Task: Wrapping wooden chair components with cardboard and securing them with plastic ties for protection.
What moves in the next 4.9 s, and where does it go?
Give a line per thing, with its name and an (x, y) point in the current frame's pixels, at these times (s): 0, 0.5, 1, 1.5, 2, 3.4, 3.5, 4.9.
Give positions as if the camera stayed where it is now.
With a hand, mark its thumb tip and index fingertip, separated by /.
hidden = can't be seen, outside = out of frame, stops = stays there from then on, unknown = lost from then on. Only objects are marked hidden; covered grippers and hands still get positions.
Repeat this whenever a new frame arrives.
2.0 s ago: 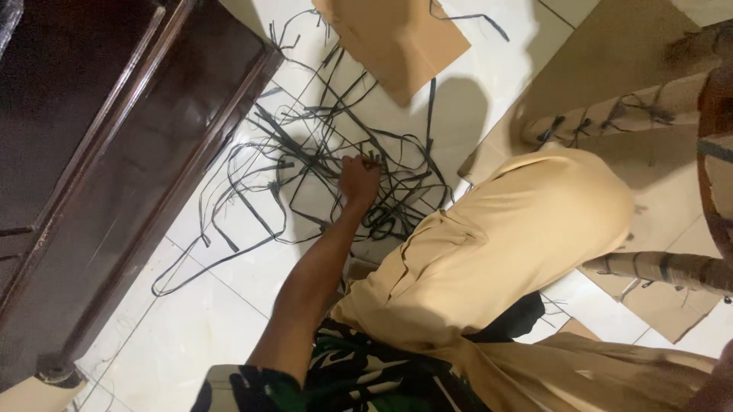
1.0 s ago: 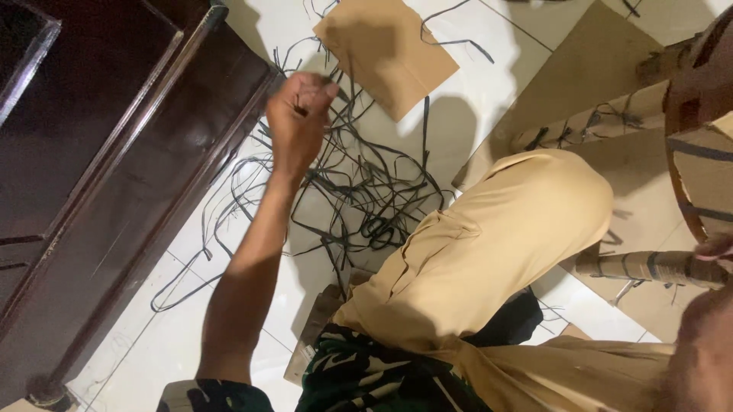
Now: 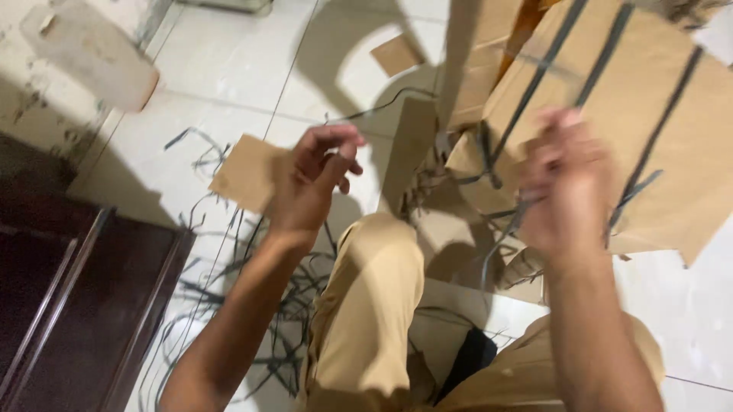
dark grey plastic tie: (527, 195) (576, 152) (617, 125) (469, 6) outside (488, 26) (468, 40) (517, 6)
left hand: (353, 152)/(355, 140) (543, 53)/(490, 25) (534, 71)/(497, 28) (508, 70)/(479, 15) outside (470, 80)/(491, 114) (487, 78)/(499, 110) (510, 66)/outside
right hand: (578, 110)/(545, 119) outside (513, 31)/outside (507, 20)/outside (498, 10)/outside (523, 13)/(503, 1) (502, 32)/(481, 15) (539, 18)/(528, 55)

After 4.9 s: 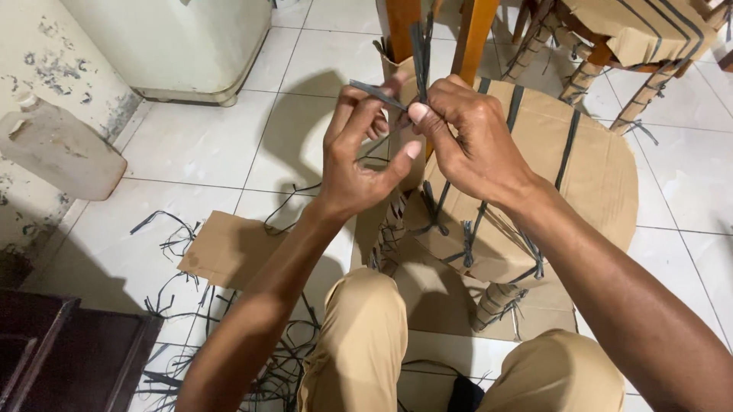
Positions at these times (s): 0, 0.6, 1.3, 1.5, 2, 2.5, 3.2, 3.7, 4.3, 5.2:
dark grey plastic tie: (405, 106) (422, 107) (424, 113) (419, 97) (410, 93) (405, 92) (401, 98) (409, 98) (417, 103) (423, 88)
left hand: (411, 145)/(399, 79) (399, 101)/(413, 95) (411, 94)/(419, 112) (390, 93)/(400, 99) (344, 88)/(363, 91) (348, 85)/(367, 94) (394, 120)/(399, 116) (414, 100)/(387, 54) (414, 94)/(421, 83) (416, 90)/(413, 89)
right hand: (422, 113)/(421, 137) (434, 108)/(423, 105) (426, 111)/(414, 116) (433, 96)/(426, 96) (455, 69)/(439, 83) (428, 90)/(424, 90) (411, 84)/(408, 82) (420, 93)/(419, 110) (429, 104)/(425, 103) (423, 89)/(429, 96)

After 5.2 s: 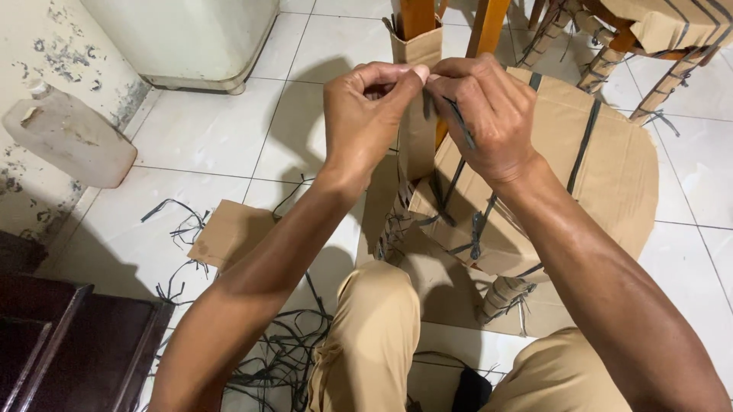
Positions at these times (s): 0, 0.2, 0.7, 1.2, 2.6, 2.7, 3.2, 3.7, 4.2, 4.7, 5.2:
dark grey plastic tie: (428, 78) (415, 75) (460, 106) stops
dark grey plastic tie: hidden hidden hidden hidden hidden hidden (262, 345) (253, 347) (187, 349) (188, 343) (409, 284)
left hand: (421, 79)/(418, 77) (386, 72)/(389, 73) (404, 264)/(407, 254) (418, 331)/(418, 321) (250, 342)/(252, 333) (249, 343)/(248, 331) (262, 349)/(266, 337) (255, 346)/(251, 342) (181, 350)/(176, 347) (187, 349)/(181, 342) (387, 280)/(388, 270)
right hand: (428, 78)/(435, 86) (441, 78)/(442, 81) (370, 328)/(379, 279) (392, 355)/(384, 311) (381, 352)/(383, 299) (380, 352)/(384, 297) (386, 347)/(391, 295) (384, 348)/(390, 294) (385, 345)/(388, 294) (390, 338)/(393, 294) (436, 315)/(419, 330)

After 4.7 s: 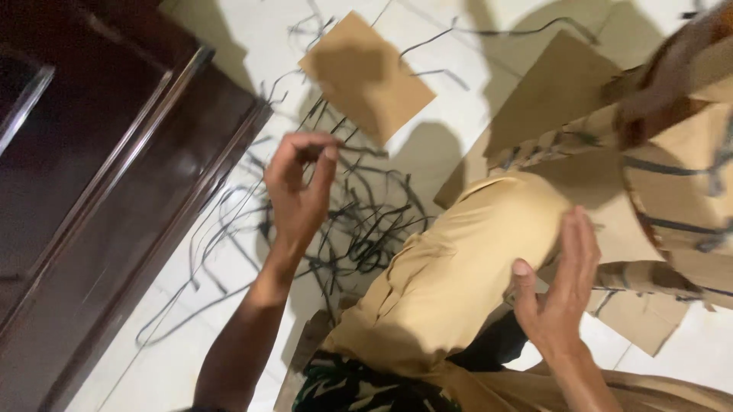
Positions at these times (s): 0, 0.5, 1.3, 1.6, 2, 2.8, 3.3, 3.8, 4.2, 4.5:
dark grey plastic tie: (341, 147) (625, 219) outside outside outside outside outside outside outside outside
left hand: (339, 151)/(334, 142) (618, 199)/(632, 189) outside outside outside outside outside outside outside outside
right hand: (525, 257)/(567, 218) (620, 267)/(580, 269) outside outside outside (694, 132)/(727, 94) outside outside outside outside

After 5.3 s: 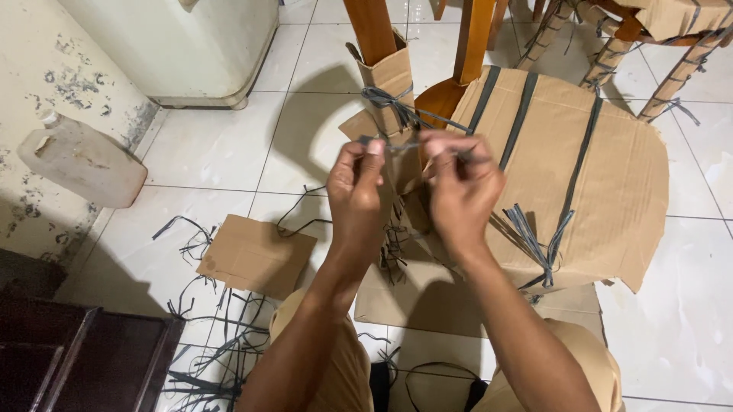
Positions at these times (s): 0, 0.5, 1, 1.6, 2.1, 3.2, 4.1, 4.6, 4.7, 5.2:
left hand: (374, 147)/(385, 151) (344, 126)/(354, 129) (344, 133)/(353, 135) (347, 140)/(359, 143) (387, 170)/(394, 167) (418, 169)/(419, 178) (391, 157)/(389, 159) (390, 152)/(397, 147) (391, 147)/(395, 144) (403, 144)/(396, 158)
right hand: (434, 140)/(431, 144) (469, 118)/(451, 127) (417, 146)/(420, 133) (421, 159)/(418, 155) (402, 146)/(399, 146) (402, 155)/(404, 144) (407, 150)/(399, 153) (404, 157)/(405, 153) (411, 150)/(410, 148) (405, 148)/(411, 154)

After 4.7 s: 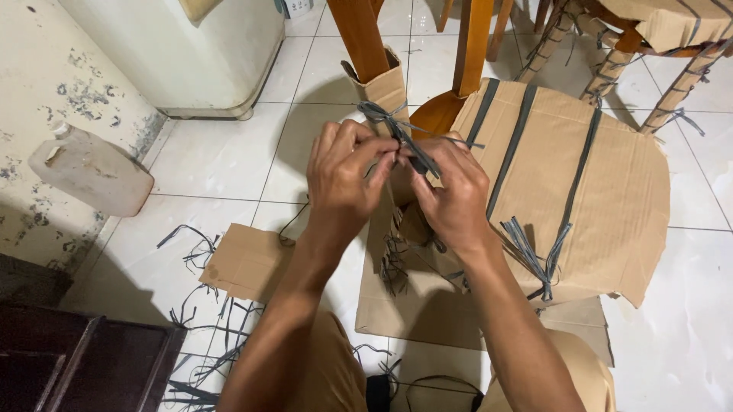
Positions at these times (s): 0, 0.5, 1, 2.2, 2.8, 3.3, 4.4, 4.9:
dark grey plastic tie: (400, 152) (400, 150) (397, 145) hidden hidden hidden hidden (369, 142)
dark grey plastic tie: hidden hidden hidden hidden hidden (234, 350) (343, 333) (617, 152)
left hand: (386, 151)/(391, 149) (398, 148)/(391, 162) (379, 143)/(382, 144) (357, 376)/(334, 325) (261, 389)/(256, 375) (240, 359)/(236, 352) (342, 371)/(353, 364) (395, 192)/(350, 149)
right hand: (406, 155)/(405, 152) (400, 152)/(406, 158) (427, 144)/(419, 149) (411, 393)/(417, 347) outside/(362, 390) outside/(369, 379) (379, 350)/(352, 330) (660, 132)/(686, 98)

